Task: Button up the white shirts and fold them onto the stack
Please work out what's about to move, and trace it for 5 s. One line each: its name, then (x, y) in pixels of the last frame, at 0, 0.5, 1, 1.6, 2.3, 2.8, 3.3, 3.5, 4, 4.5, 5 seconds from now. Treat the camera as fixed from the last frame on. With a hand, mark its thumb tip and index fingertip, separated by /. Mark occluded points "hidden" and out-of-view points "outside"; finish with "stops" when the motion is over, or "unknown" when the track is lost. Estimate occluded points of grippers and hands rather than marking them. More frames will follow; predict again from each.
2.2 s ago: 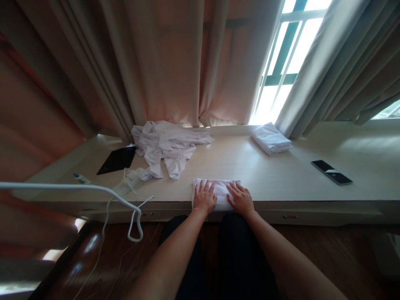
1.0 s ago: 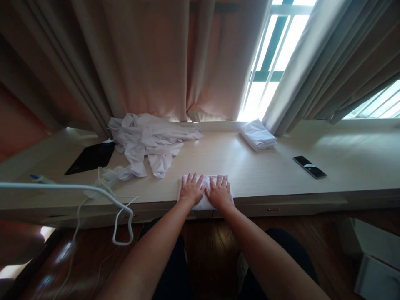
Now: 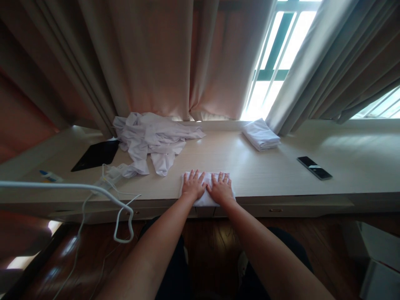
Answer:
folded white shirt: (207, 189) (207, 188) (207, 187) (207, 186) (208, 185) (208, 184) (208, 182) (208, 179) (208, 173) (208, 166) (207, 166)

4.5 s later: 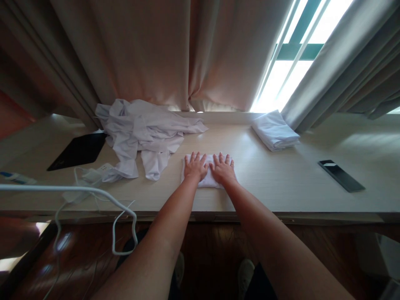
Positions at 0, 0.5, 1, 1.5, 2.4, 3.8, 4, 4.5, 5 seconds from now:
folded white shirt: (209, 171) (208, 170) (208, 175) (207, 189) (207, 198) stops
right hand: (211, 164)/(216, 155) (210, 163)/(214, 154) (209, 169)/(213, 158) (210, 183)/(215, 170) unknown

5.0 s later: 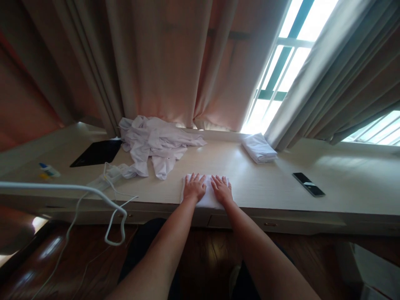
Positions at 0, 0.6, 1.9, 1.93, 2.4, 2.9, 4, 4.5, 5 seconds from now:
folded white shirt: (207, 191) (210, 191) (217, 234) (217, 237) (219, 245) (217, 258) (206, 271) (205, 272) (290, 248)
left hand: (205, 184)/(206, 176) (197, 175)/(200, 169) (208, 280)/(206, 260) (208, 271)/(206, 254) (198, 241)/(198, 226) (176, 243)/(177, 228) (166, 244)/(169, 227) (163, 244)/(175, 227) (223, 206)/(222, 200)
right hand: (213, 183)/(213, 177) (226, 176)/(226, 170) (224, 238)/(218, 237) (223, 241)/(217, 240) (238, 267)/(222, 254) (271, 277)/(242, 249) (251, 286)/(225, 263) (241, 294)/(227, 259) (312, 258)/(290, 239)

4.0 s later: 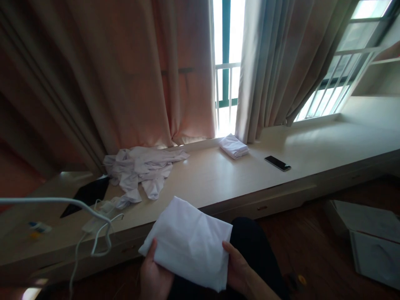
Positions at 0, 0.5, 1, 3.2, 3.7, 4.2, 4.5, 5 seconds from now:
folded white shirt: (189, 243) (188, 244) (237, 214) (233, 142) stops
left hand: (160, 240)/(162, 229) (158, 242)/(165, 225) (203, 201)/(204, 197) (199, 190)/(204, 179) (199, 192)/(202, 183) (199, 195)/(200, 184) (198, 192)/(198, 183) (151, 169)/(152, 167)
right hand: (223, 243)/(209, 239) (216, 249)/(209, 235) (253, 208)/(247, 204) (227, 137)/(229, 134) unknown

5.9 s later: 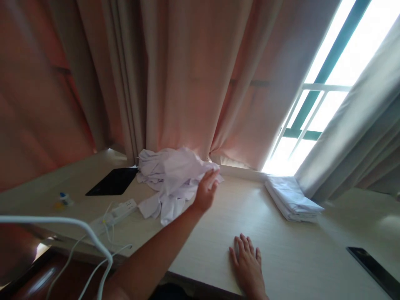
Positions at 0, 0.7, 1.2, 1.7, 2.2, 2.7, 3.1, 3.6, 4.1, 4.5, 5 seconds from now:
loose white shirt: (180, 178) (223, 247) (217, 265) (203, 259) (223, 259) (272, 215) (251, 261) (240, 279) (215, 268) (218, 290) outside
left hand: (217, 181)/(219, 172) outside outside outside outside/(100, 284) unknown

